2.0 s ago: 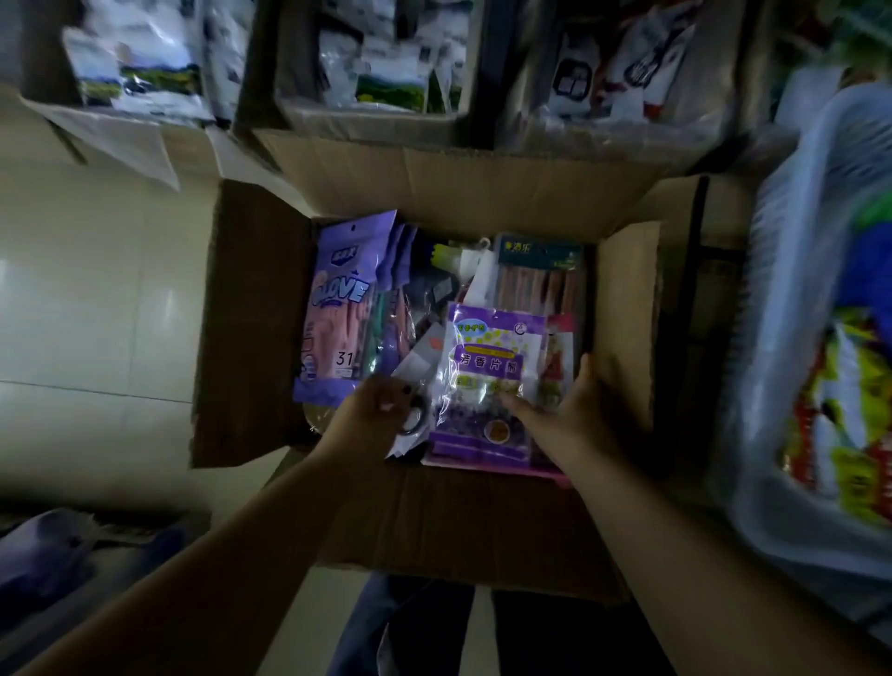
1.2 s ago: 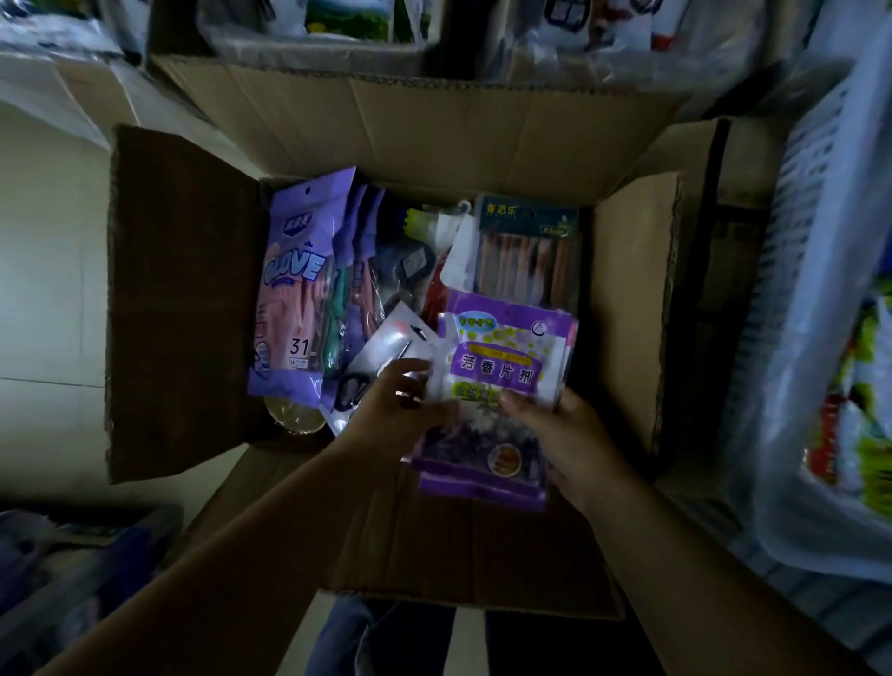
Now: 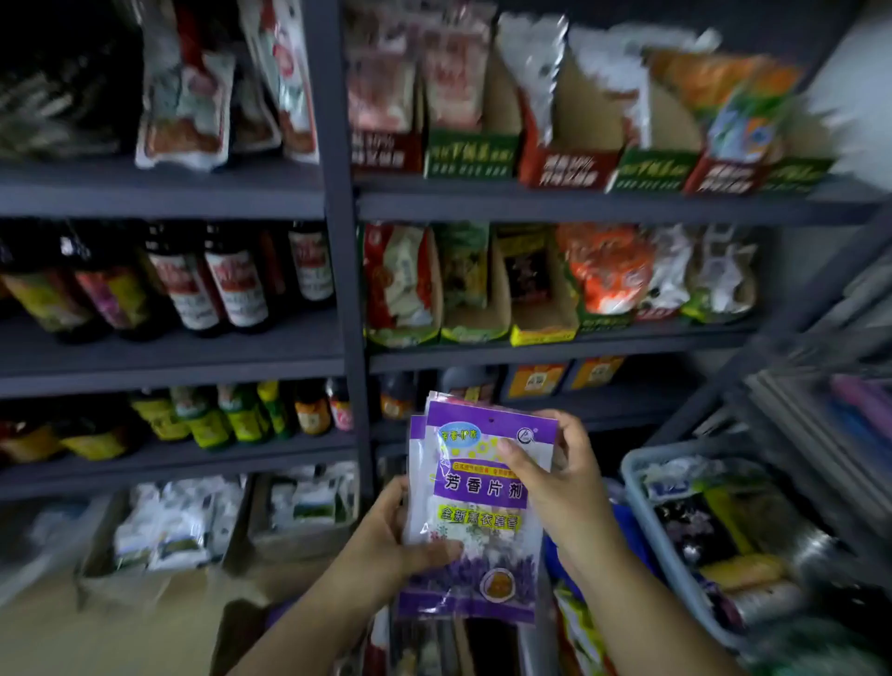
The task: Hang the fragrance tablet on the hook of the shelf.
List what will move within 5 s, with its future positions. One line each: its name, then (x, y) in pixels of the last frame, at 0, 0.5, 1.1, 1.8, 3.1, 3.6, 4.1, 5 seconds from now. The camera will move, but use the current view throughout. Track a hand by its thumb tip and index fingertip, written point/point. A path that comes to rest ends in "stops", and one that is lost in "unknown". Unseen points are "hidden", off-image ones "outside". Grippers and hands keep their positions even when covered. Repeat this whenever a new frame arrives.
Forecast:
purple fragrance tablet packet: (481, 509) (744, 384) outside outside outside outside outside outside
purple fragrance tablet packet: (415, 488) (657, 338) outside outside outside outside outside outside
left hand: (466, 566)/(442, 491) (752, 423)/(669, 341) outside outside outside outside outside outside
right hand: (498, 448)/(531, 420) (788, 270)/(888, 222) outside outside unknown

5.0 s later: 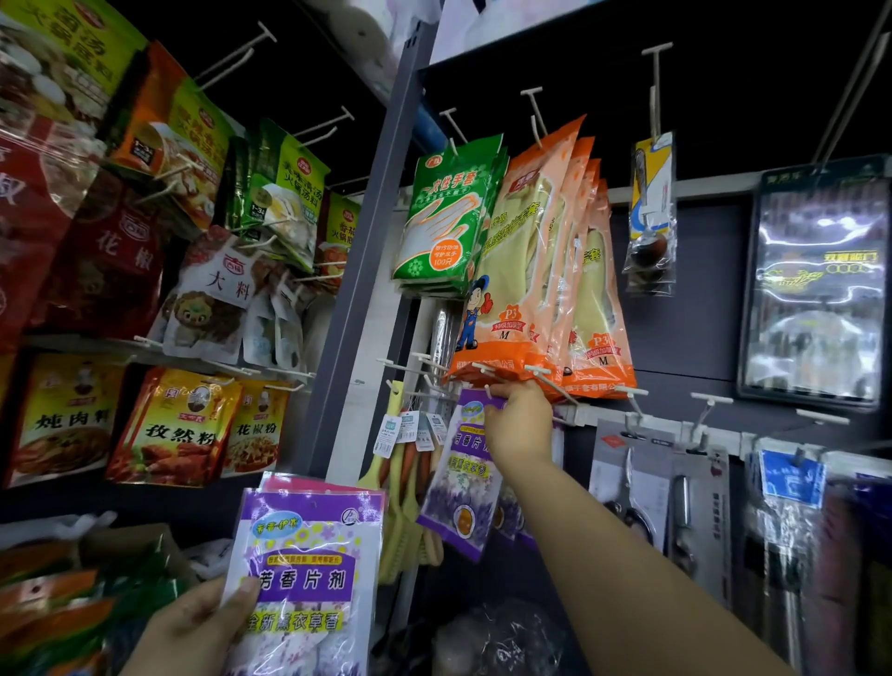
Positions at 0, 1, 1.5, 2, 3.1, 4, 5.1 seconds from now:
purple fragrance tablet packet: (467, 471) (498, 520) (498, 520) (498, 520) hidden hidden hidden
purple fragrance tablet packet: (305, 599) (378, 644) (452, 473) (449, 451) (490, 440) (490, 440) hidden
pink fragrance tablet packet: (309, 482) (314, 545) (280, 595) (292, 587) (385, 603) (457, 456) (479, 463)
left hand: (271, 572)/(282, 585) (304, 582)/(326, 616) (232, 556)/(255, 585) (249, 552)/(262, 589) (331, 569)/(347, 595) (264, 611)/(270, 595) (293, 621)/(294, 608)
right hand: (497, 406)/(494, 384) (406, 505)/(415, 515) (503, 400)/(491, 399) (505, 387)/(494, 385) (407, 488)/(417, 499) (495, 403)/(498, 382) (481, 453)/(500, 401)

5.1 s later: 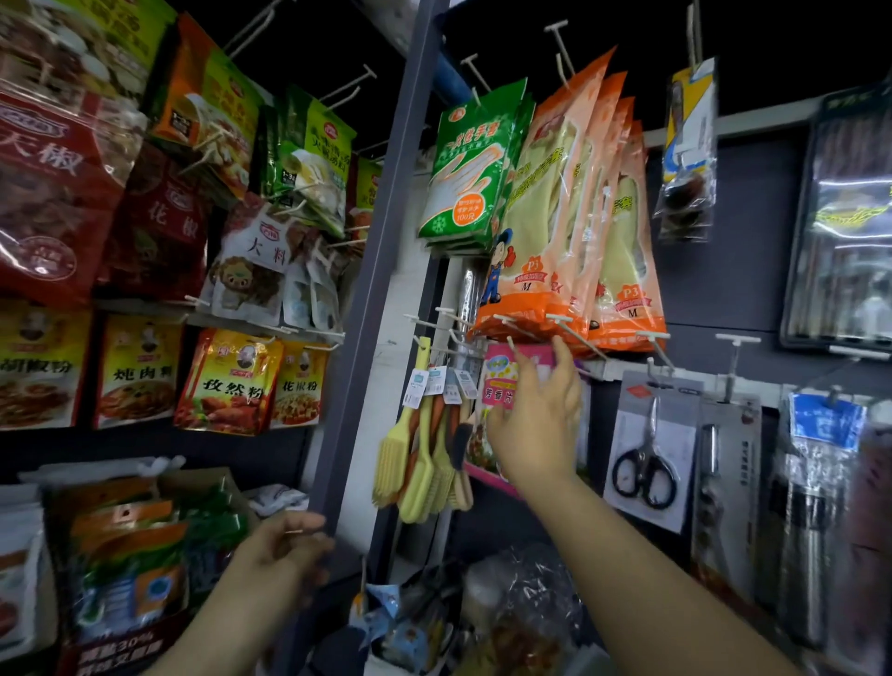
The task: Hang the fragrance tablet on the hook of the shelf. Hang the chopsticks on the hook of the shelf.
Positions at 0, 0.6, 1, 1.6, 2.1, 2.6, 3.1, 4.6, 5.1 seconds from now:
pink fragrance tablet packet: (499, 411) (494, 410) (501, 408) (512, 416) (516, 416) hidden hidden hidden hidden
left hand: (328, 541)/(329, 531) (260, 575)/(264, 573) (273, 582)/(273, 576) (278, 596)/(283, 588) (297, 595)/(303, 581) outside unknown
right hand: (501, 401)/(520, 352) (495, 434)/(495, 378) (490, 440)/(500, 384) (492, 438)/(572, 413) (491, 462)/(516, 429) outside unknown

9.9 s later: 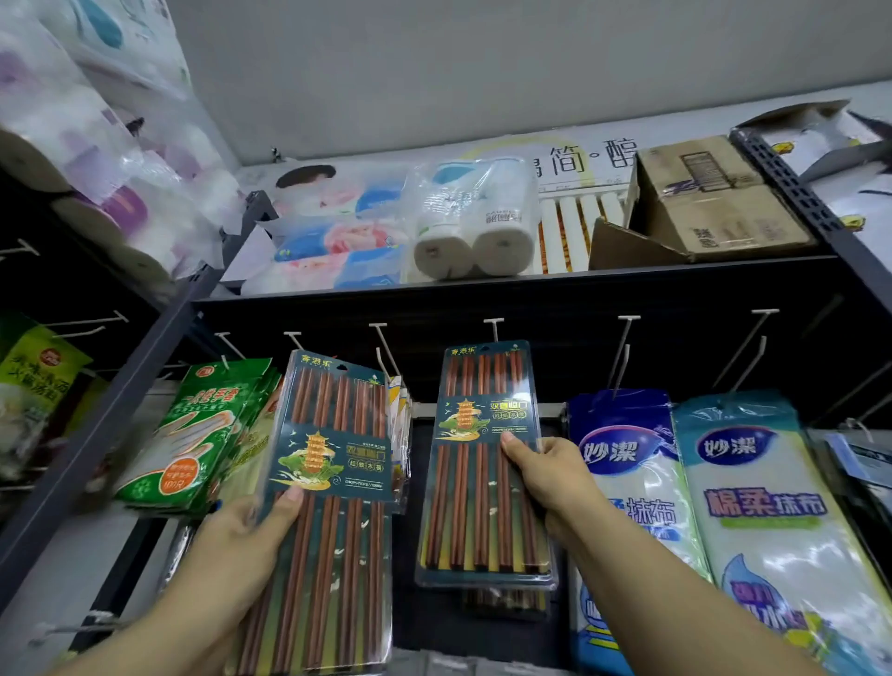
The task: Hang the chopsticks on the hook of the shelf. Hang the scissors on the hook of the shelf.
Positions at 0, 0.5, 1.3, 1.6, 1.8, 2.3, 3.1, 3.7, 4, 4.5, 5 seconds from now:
pack of brown chopsticks: (488, 460) (490, 460) (501, 493) (501, 496) (508, 605) (508, 605) (508, 605) hidden hidden hidden hidden
pack of brown chopsticks: (323, 509) (323, 515) (354, 509) (377, 521) (400, 514) (481, 469) (491, 472) (503, 480) (495, 496) stops
left hand: (307, 469)/(292, 521) (308, 489)/(306, 501) (322, 492)/(312, 494) (347, 492)/(335, 497) (373, 488)/(363, 489) (396, 492)/(384, 502) (330, 528)/(330, 534) (292, 561)/(291, 568) (206, 603)/(202, 613) unknown
right hand: (493, 430)/(501, 453) (502, 435)/(507, 455) (506, 482)/(516, 500) (510, 468)/(539, 458) (461, 470)/(438, 499) (503, 453)/(504, 462) (513, 451)/(522, 472) (519, 486)/(547, 485) (471, 480)/(484, 455) outside unknown

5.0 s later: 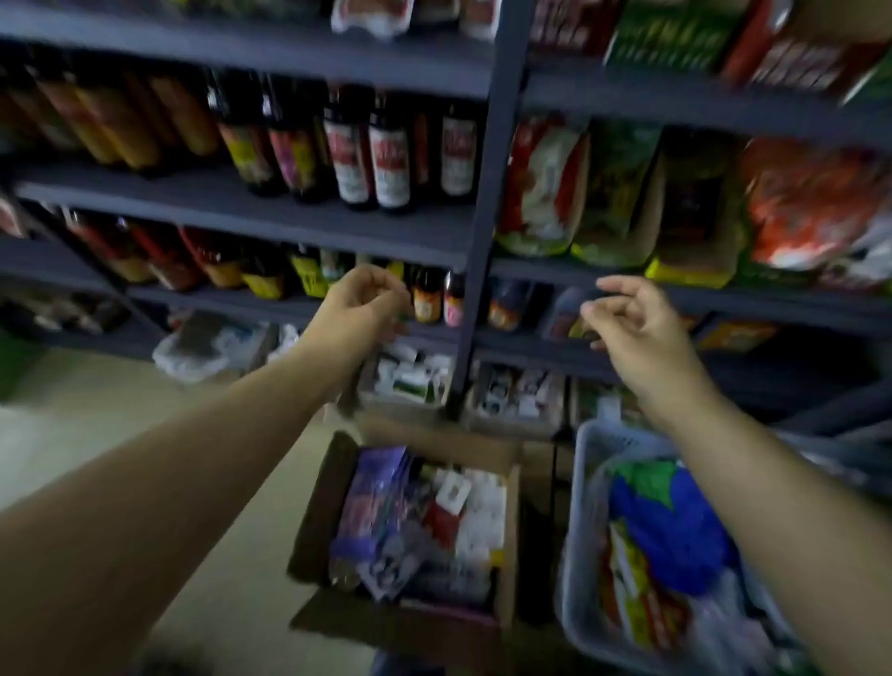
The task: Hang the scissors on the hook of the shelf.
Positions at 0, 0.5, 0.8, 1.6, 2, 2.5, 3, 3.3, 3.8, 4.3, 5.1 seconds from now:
stack of carded scissors: (393, 565) (393, 565) (393, 565) (396, 557) (425, 529) (500, 501) (889, 406) outside hidden hidden hidden
left hand: (398, 300)/(402, 298) (354, 515)/(354, 515) (363, 557)/(364, 553) (368, 577)/(364, 564) (395, 546)/(386, 542) (480, 507)/(478, 499) (826, 438)/(775, 406) outside unknown
right hand: (581, 301)/(591, 285) (449, 530)/(458, 522) (421, 569)/(434, 568) (393, 570)/(396, 566) (431, 540)/(430, 536) (504, 509)/(500, 502) outside/(871, 388) outside unknown

